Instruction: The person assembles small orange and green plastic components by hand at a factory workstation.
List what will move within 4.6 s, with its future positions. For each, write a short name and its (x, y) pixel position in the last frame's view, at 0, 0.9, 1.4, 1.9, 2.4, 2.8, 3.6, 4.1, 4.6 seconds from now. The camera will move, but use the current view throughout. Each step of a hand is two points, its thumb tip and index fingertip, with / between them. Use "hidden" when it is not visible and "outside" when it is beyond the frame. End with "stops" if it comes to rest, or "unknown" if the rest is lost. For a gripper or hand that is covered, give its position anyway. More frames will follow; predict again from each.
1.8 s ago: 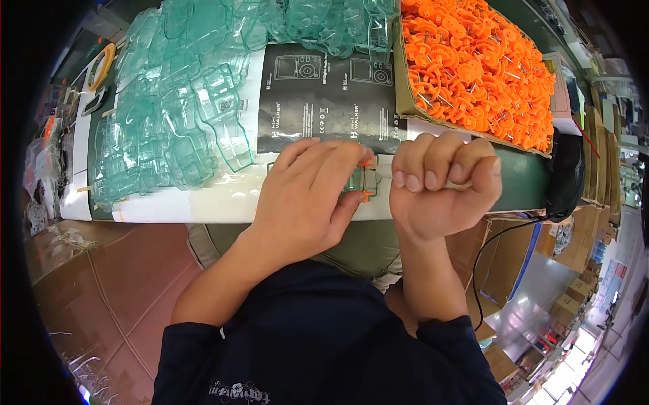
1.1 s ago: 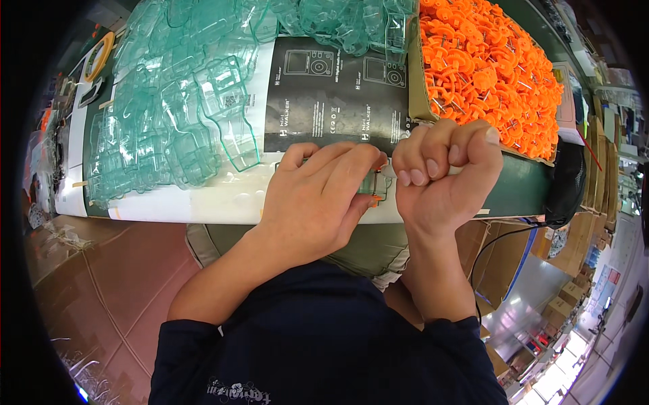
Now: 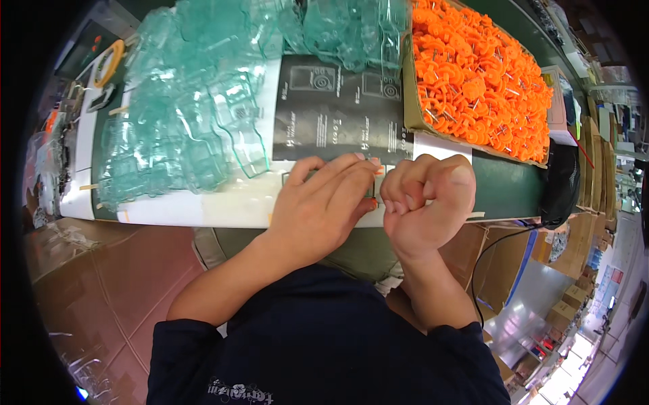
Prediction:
white needle-tip applicator bottle: (426, 202) (424, 221) (419, 221) (498, 177) (483, 105) (504, 142) (447, 212) (429, 221) (451, 240)
clear green plastic shell: (371, 187) outside outside stops
orange gear axle: (374, 187) outside outside stops
clear green plastic shell: hidden hidden (312, 26) (341, 177) (360, 189) (349, 188) (341, 187) stops
orange gear axle: hidden hidden hidden hidden hidden (445, 130) (387, 210) (391, 222) (386, 214)
left hand: (364, 202)/(374, 172) outside (274, 39)/(329, 18) (346, 200)/(365, 168) (356, 213)/(371, 193) (345, 188)/(354, 167) (369, 233)/(380, 180) (371, 244)/(388, 192) (367, 235)/(384, 186)
right hand: (462, 159)/(437, 191) (489, 185)/(474, 207) (488, 183)/(471, 205) (491, 152)/(481, 167) (480, 107)/(486, 109) (478, 132)/(473, 131) (546, 183)/(509, 211) (560, 231)/(515, 257) (541, 215)/(503, 247)

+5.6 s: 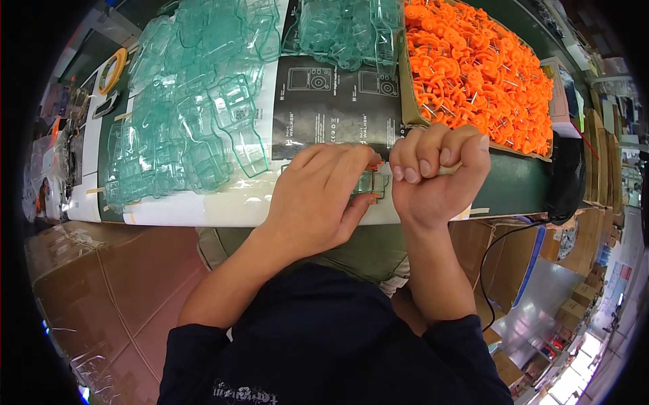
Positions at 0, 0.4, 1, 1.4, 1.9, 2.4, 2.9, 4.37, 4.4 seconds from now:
white needle-tip applicator bottle: (444, 170) (444, 185) (443, 207) (438, 202) (439, 206) (432, 211) hidden (405, 216) (406, 217)
clear green plastic shell: (363, 182) (365, 181) (371, 179) (367, 180) (370, 177) (370, 175) (368, 177) outside outside
orange gear axle: (373, 181) (368, 179) (370, 175) (363, 173) (365, 168) (363, 166) (363, 172) outside outside
clear green plastic shell: (239, 125) (239, 125) (239, 125) (239, 125) (239, 125) (239, 125) (239, 125) (239, 125) (249, 142)
left hand: (362, 196)/(375, 161) (362, 196)/(371, 161) (366, 198)/(371, 165) (365, 197)/(370, 167) (369, 198)/(367, 174) (366, 197)/(366, 177) (364, 196)/(369, 174) (231, 112)/(260, 68) (235, 119)/(259, 72)
right hand: (482, 129)/(452, 163) (441, 114)/(429, 148) (487, 175)/(452, 203) (483, 170)/(447, 198) (484, 167)/(449, 200) (480, 186)/(437, 211) (451, 190)/(425, 213) (470, 156)/(456, 185) (469, 157)/(456, 185)

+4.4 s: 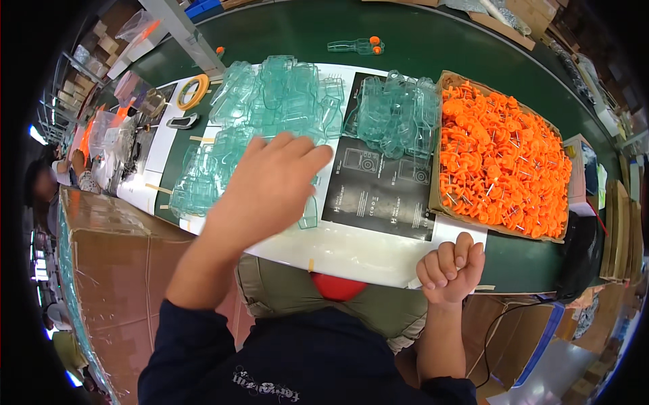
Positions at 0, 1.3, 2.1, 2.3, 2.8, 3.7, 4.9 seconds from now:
white needle-tip applicator bottle: (417, 283) (477, 164) (444, 254) (428, 269) (444, 277) (449, 284) (430, 245)
clear green plastic shell: (306, 202) (377, 268) (356, 255) (356, 255) (356, 255) (356, 255) (365, 250)
orange gear axle: hidden hidden (421, 229) (416, 244) (394, 263) hidden (382, 254)
left hand: (298, 181)/(323, 149) (367, 283)/(379, 265) (372, 245)/(380, 228) (384, 267)/(399, 257) (377, 278)/(390, 241) unknown
right hand: (478, 239)/(463, 263) (475, 164)/(481, 159) (443, 214)/(432, 219) (420, 231)/(412, 242) (530, 253)/(498, 281) (495, 254)/(468, 280) (454, 209)/(433, 239)

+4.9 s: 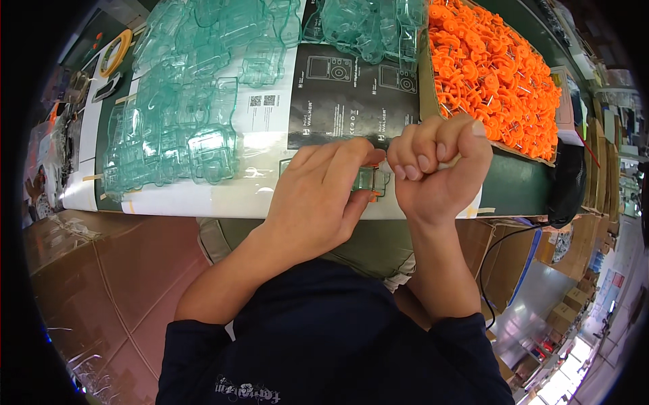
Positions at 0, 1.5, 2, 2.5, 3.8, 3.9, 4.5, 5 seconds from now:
white needle-tip applicator bottle: (444, 164) (417, 187) (415, 209) (419, 210) (475, 50) (471, 49) (489, 119) (516, 199)
clear green plastic shell: (363, 179) (340, 175) outside outside stops
orange gear axle: (374, 181) (376, 183) outside outside stops
clear green plastic shell: hidden hidden hidden outside (382, 190) (382, 191) (362, 184) (362, 184)
orange gear axle: hidden hidden hidden hidden hidden hidden (441, 100) (405, 186)
left hand: (359, 196)/(373, 158) (357, 194)/(385, 164) outside outside (350, 208)/(386, 189) (352, 209)/(388, 189) (369, 164)/(388, 127) (388, 209)/(409, 159)
right hand: (470, 119)/(449, 157) (491, 142)/(474, 173) (488, 167)/(473, 195) (487, 161)/(471, 189) (475, 61)/(474, 55) (470, 53)/(471, 49) (462, 97)/(466, 87) (452, 162)/(454, 166)

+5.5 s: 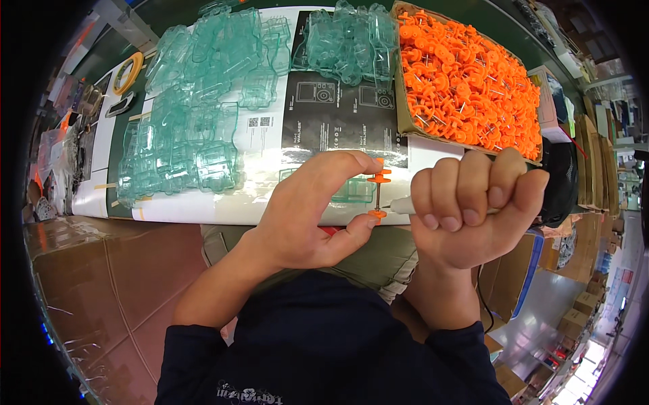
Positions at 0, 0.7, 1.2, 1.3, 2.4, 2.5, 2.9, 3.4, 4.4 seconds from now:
white needle-tip applicator bottle: (411, 206) (410, 191) (405, 197) (400, 192) (425, 211) (420, 209) (424, 200) (415, 203) hidden
clear green plastic shell: (335, 188) (335, 188) (352, 185) (354, 184) (357, 183) (358, 181) (356, 180) (356, 178) (351, 173)
orange gear axle: (378, 192) (378, 199) (360, 186) stops
left hand: (366, 219)/(376, 166) (363, 225)/(373, 175) (354, 201)/(364, 164) (352, 202)/(363, 164) (355, 202)/(358, 175) (356, 202)/(359, 175) (355, 201)/(356, 180) stops
right hand: (542, 166)/(498, 197) (542, 168)/(497, 197) (502, 162)/(469, 191) (490, 158)/(457, 187) (470, 176)/(438, 207) (469, 177)/(434, 206) (463, 161)/(434, 195) (460, 165)/(429, 197) (418, 189)/(409, 215)

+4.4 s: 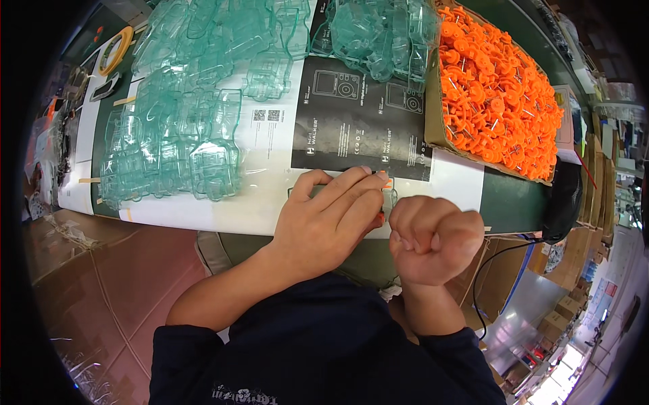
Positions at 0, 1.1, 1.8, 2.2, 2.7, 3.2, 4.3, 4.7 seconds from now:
white needle-tip applicator bottle: hidden (415, 233) (416, 231) (418, 231) (487, 120) (502, 115) (451, 235) (435, 236)
clear green plastic shell: (385, 199) outside stops
orange gear axle: (383, 198) outside stops
clear green plastic shell: hidden hidden outside (372, 216) (370, 198) (366, 203) (358, 206) (358, 206)
orange gear axle: hidden hidden hidden hidden hidden (478, 89) (395, 221) (394, 231)
left hand: (372, 211)/(376, 195) outside outside (345, 225)/(381, 211) (348, 221)/(365, 193) (352, 226)/(371, 203) (372, 243)/(376, 173) (372, 250)/(389, 197)
right hand: (455, 226)/(437, 245) (489, 194)/(470, 218) (486, 189)/(469, 214) (481, 177)/(468, 205) (482, 116)/(489, 124) (488, 112)/(494, 114) (570, 241)/(521, 254) (564, 256)/(513, 269)

